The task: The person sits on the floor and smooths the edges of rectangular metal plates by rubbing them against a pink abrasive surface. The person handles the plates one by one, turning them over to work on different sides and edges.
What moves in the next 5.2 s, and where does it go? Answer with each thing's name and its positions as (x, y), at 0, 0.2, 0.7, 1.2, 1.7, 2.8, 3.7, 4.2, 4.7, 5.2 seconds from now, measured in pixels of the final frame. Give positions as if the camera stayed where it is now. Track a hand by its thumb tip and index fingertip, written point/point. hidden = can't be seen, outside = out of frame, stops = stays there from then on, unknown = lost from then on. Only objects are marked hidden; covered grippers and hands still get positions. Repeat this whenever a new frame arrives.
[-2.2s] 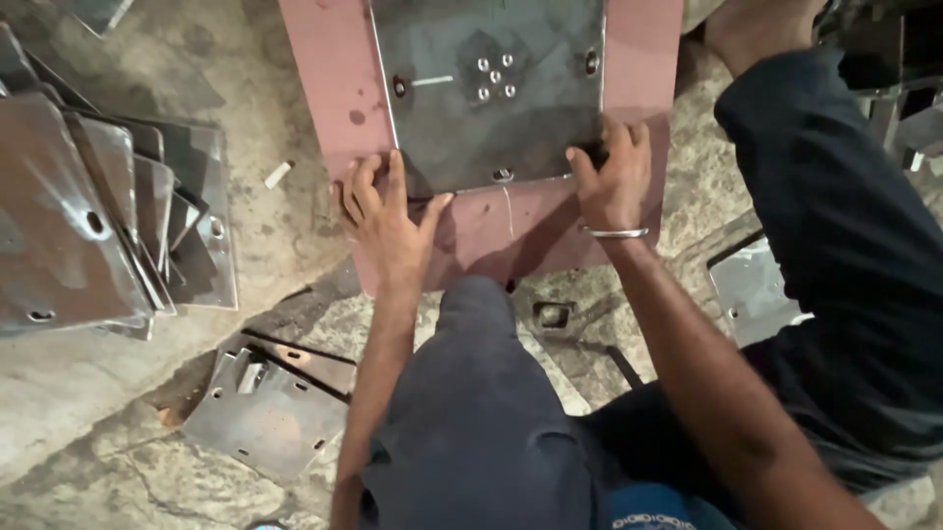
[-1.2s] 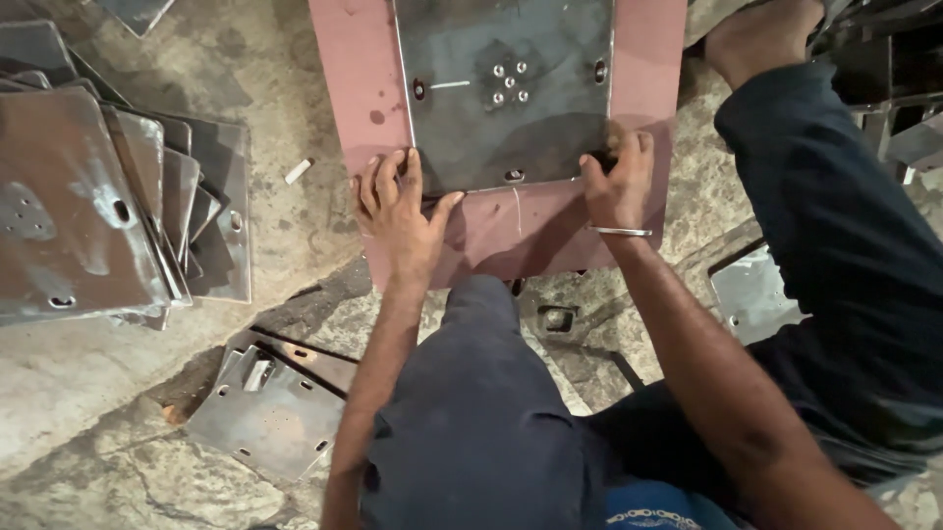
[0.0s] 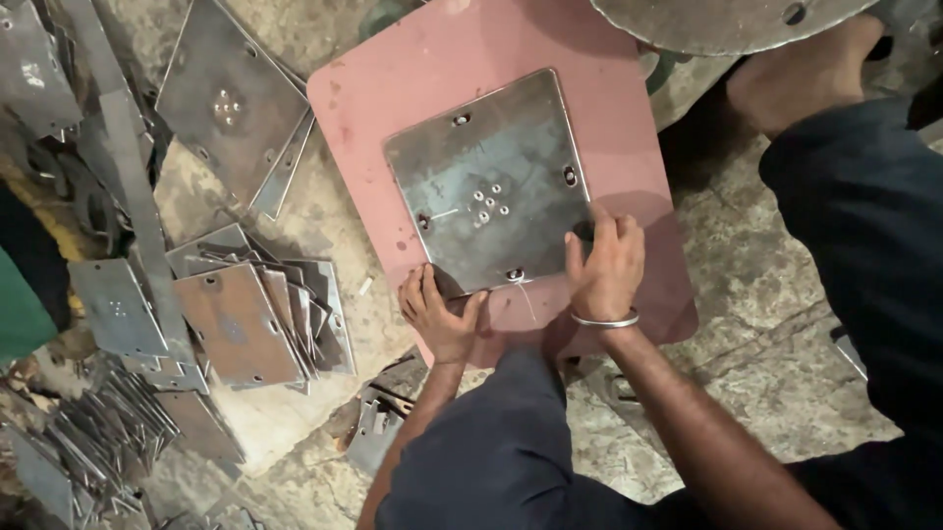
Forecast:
grey square metal plate with chalk line: (489, 203) (489, 204) (490, 215) (498, 214) (480, 231) (498, 281) (500, 237) (501, 226) stops
left hand: (485, 292)/(428, 267) (483, 293)/(426, 268) (466, 285)/(428, 270) (449, 287)/(417, 276) (442, 292)/(417, 282) (433, 363)/(445, 321) (438, 303)/(440, 287) (441, 294)/(442, 284) (457, 298)/(430, 278) (468, 298)/(423, 280)
right hand: (571, 236)/(594, 204) (570, 238)/(593, 208) (570, 239)/(596, 217) (596, 202)/(624, 198) (566, 223)/(567, 215) (607, 327)/(599, 313) (606, 234)/(602, 229) (604, 227)/(603, 221) (599, 234)/(620, 222) (589, 240)/(612, 222)

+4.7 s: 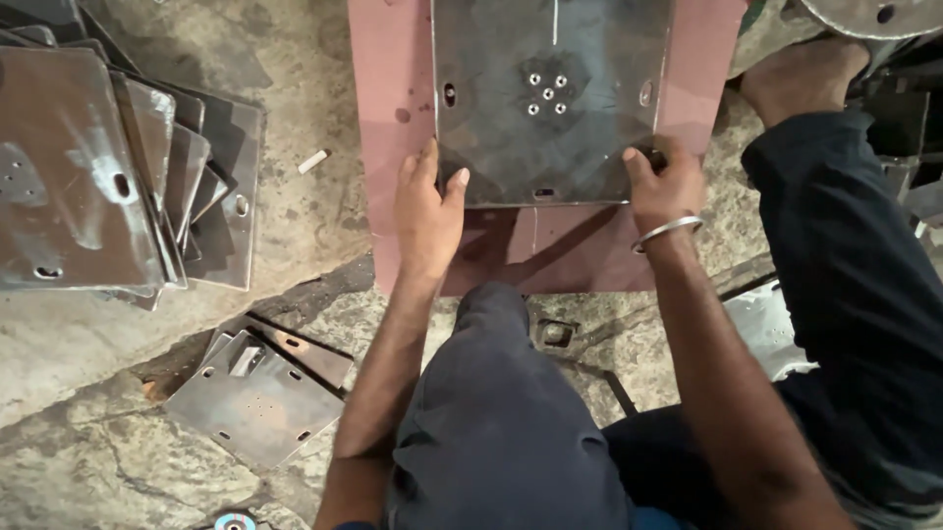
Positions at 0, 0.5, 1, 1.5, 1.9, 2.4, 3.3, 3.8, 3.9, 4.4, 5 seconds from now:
left hand: (466, 174)/(433, 142) (471, 181)/(425, 140) (473, 212)/(423, 170) (476, 204)/(435, 166) (473, 205)/(435, 166) (472, 206)/(434, 167) (468, 205)/(428, 169) (469, 210)/(429, 173) stops
right hand: (626, 151)/(646, 145) (610, 155)/(637, 144) (609, 177)/(637, 160) (608, 180)/(645, 158) (607, 180)/(648, 159) (605, 185)/(645, 158) (600, 183)/(637, 153) (606, 178)/(637, 156) (605, 173)/(636, 152) (623, 149)/(636, 154) (637, 125)/(633, 112)

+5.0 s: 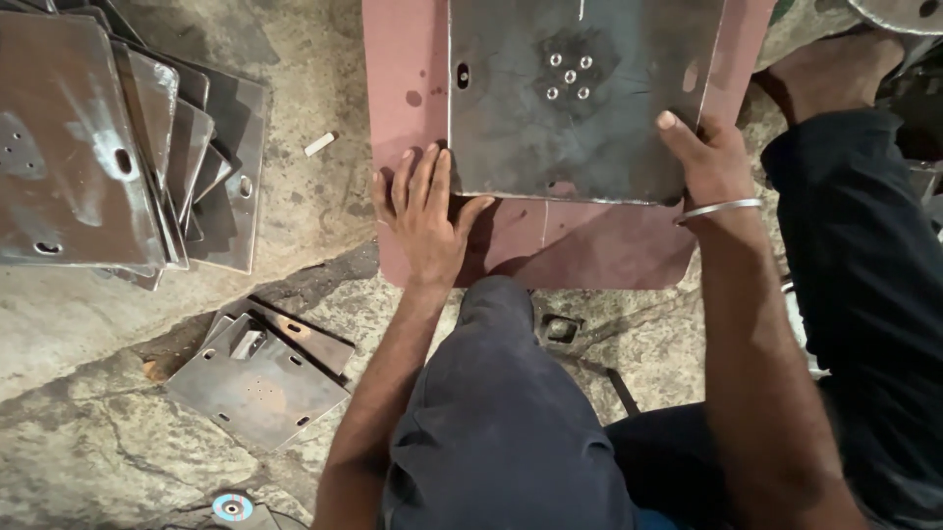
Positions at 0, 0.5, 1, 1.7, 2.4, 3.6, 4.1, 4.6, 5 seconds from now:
grey square metal plate with chalk line: (569, 77) (602, 60) (598, 145) (581, 107) (580, 91) (569, 89) stops
left hand: (492, 197)/(443, 155) (501, 237)/(487, 215) (486, 209)/(493, 152) (477, 187)/(469, 185) (483, 169)/(473, 167) (502, 188)/(449, 141) (499, 192)/(443, 141) (507, 195)/(455, 144) (502, 194)/(449, 146)
right hand: (670, 115)/(666, 102) (716, 122)/(697, 135) (678, 255)/(659, 223) (689, 150)/(663, 154) (666, 143)/(659, 157) (633, 152)/(665, 145) (631, 157)/(672, 138) (634, 166)/(669, 144) (633, 152)/(664, 153)

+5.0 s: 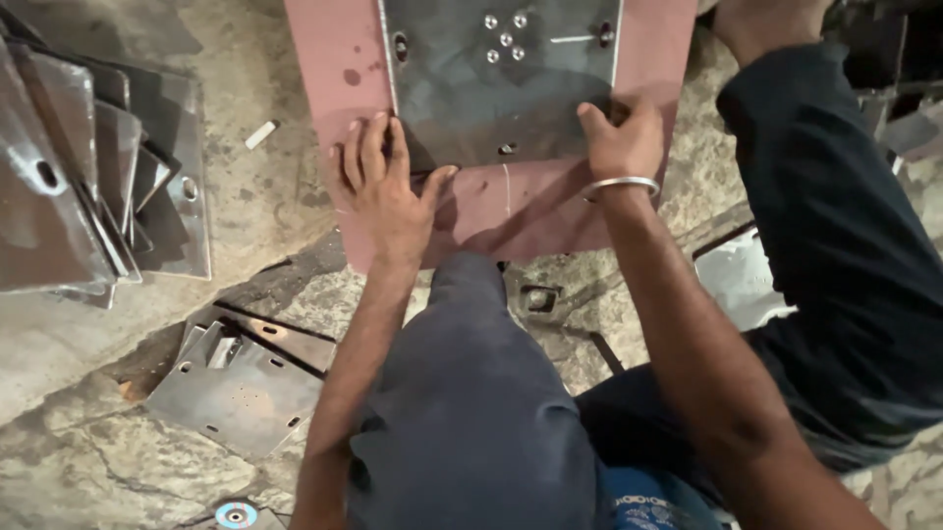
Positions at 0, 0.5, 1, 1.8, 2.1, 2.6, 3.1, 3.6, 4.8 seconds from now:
grey square metal plate with chalk line: (505, 38) (505, 33) (514, 28) (536, 134) (523, 67) (526, 36) (521, 26) (520, 26) (511, 17)
left hand: (453, 164)/(392, 120) (448, 170)/(383, 121) (432, 190)/(410, 160) (429, 174)/(435, 144) (425, 158)/(419, 145) (423, 123)/(420, 108) (423, 121)/(407, 90) (429, 130)/(388, 92) (461, 140)/(395, 96)
right hand: (587, 104)/(619, 102) (617, 64)/(620, 90) (633, 63)/(615, 79) (654, 142)/(633, 148) (656, 79)/(638, 100) (651, 58)/(628, 74) (628, 65)/(634, 69) (617, 75)/(636, 65) (587, 90)/(628, 62)

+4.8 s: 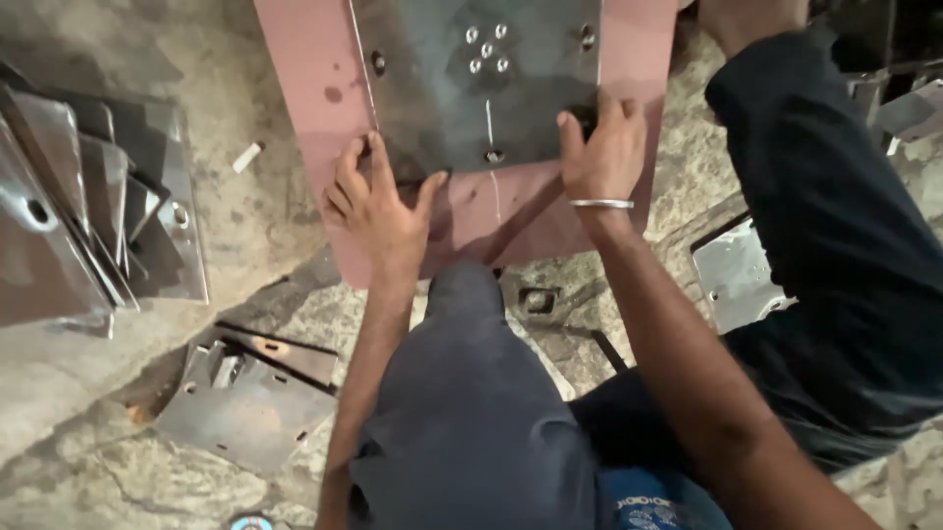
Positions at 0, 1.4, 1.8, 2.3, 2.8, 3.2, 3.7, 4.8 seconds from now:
grey square metal plate with chalk line: (486, 50) (495, 46) (485, 44) (463, 56) (468, 65) (472, 59) (465, 59) outside
left hand: (443, 172)/(375, 133) (449, 172)/(380, 128) (444, 168)/(371, 127) (434, 176)/(365, 134) (438, 179)/(368, 134) (439, 177)/(370, 134) (438, 182)/(365, 137) outside
right hand: (567, 116)/(606, 88) (565, 124)/(609, 91) (561, 122)/(604, 90) (558, 122)/(593, 92) (557, 109)/(594, 99) (583, 81)/(599, 87) (604, 56)/(598, 55) outside

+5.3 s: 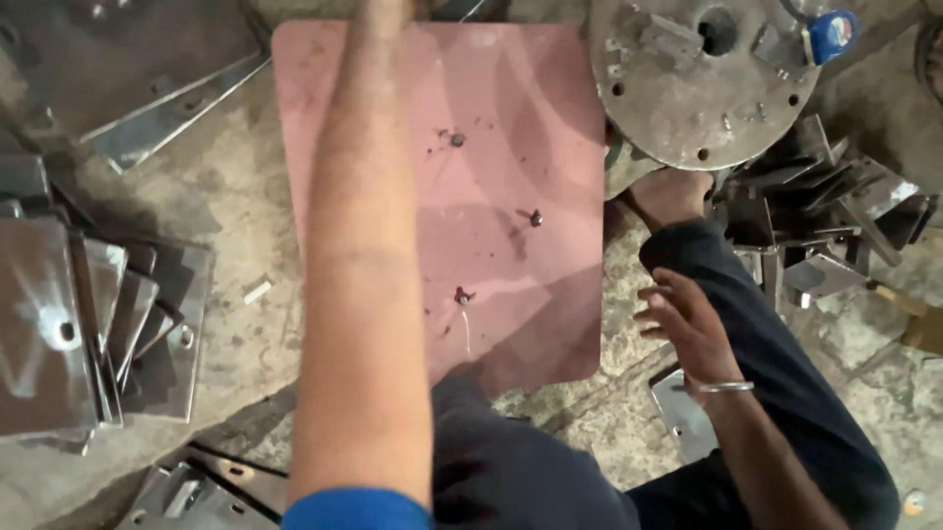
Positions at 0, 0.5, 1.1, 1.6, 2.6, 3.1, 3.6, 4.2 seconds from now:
rusty brown square metal plate: (12, 331) (12, 331) outside outside (463, 326) (511, 256) (494, 192) (488, 188)
left hand: (472, 14)/(472, 8) (293, 135)/(286, 143) (172, 301)/(91, 276) (161, 311)/(105, 298) (337, 324)/(350, 325) (430, 298)/(427, 298) (414, 237)/(410, 213) (411, 232)/(398, 212)
right hand: (659, 289)/(657, 264) (636, 281)/(626, 261) (613, 293)/(608, 280) (612, 320)/(602, 295) (550, 321)/(543, 303) (588, 263)/(581, 275) (563, 204)/(555, 206) (556, 202)/(548, 204)

